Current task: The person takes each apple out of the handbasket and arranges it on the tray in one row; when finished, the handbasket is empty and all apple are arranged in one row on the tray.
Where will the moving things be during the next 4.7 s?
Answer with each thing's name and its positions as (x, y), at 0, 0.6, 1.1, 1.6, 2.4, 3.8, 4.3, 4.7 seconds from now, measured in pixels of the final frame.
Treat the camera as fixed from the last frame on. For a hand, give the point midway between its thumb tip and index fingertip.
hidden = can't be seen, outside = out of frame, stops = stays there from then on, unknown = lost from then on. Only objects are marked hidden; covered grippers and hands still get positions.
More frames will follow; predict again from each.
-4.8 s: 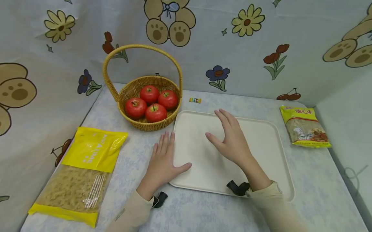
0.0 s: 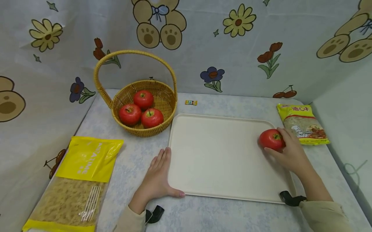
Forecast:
red apple: (152, 119) (152, 119) (152, 119) (152, 119) (152, 119) (149, 118) (150, 113) (164, 113)
right hand: (274, 138) (273, 139) (276, 139) (277, 135) (200, 111) (147, 117) (148, 111) (162, 111)

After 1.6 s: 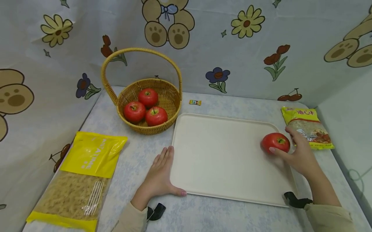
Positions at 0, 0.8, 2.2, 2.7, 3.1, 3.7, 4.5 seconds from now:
red apple: (156, 117) (156, 117) (154, 116) (154, 112) (169, 112) (228, 129) (248, 137)
right hand: (281, 137) (205, 111) (152, 115) (153, 110) (167, 110) (226, 127) (248, 135)

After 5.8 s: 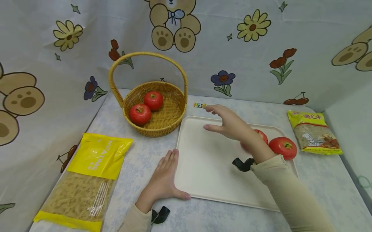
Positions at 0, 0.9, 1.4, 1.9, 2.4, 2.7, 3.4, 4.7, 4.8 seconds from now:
red apple: (140, 115) (140, 115) (139, 114) (140, 116) (140, 116) (140, 116) (158, 114) (229, 133) (229, 133)
right hand: (206, 118) (149, 110) (141, 110) (141, 114) (141, 115) (141, 115) (157, 113) (228, 133) (228, 133)

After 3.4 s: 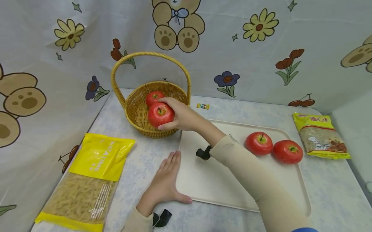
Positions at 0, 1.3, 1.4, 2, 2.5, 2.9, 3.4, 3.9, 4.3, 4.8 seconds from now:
red apple: (160, 115) (235, 136) (234, 136) (233, 137) stops
right hand: (160, 114) (232, 135) (232, 135) (232, 136) (234, 138) (224, 128) (186, 109) (164, 103) (159, 102) (158, 101)

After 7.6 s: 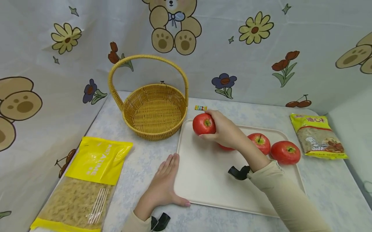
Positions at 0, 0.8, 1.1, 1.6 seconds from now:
red apple: (204, 126) (203, 134) stops
right hand: (205, 124) (203, 134) stops

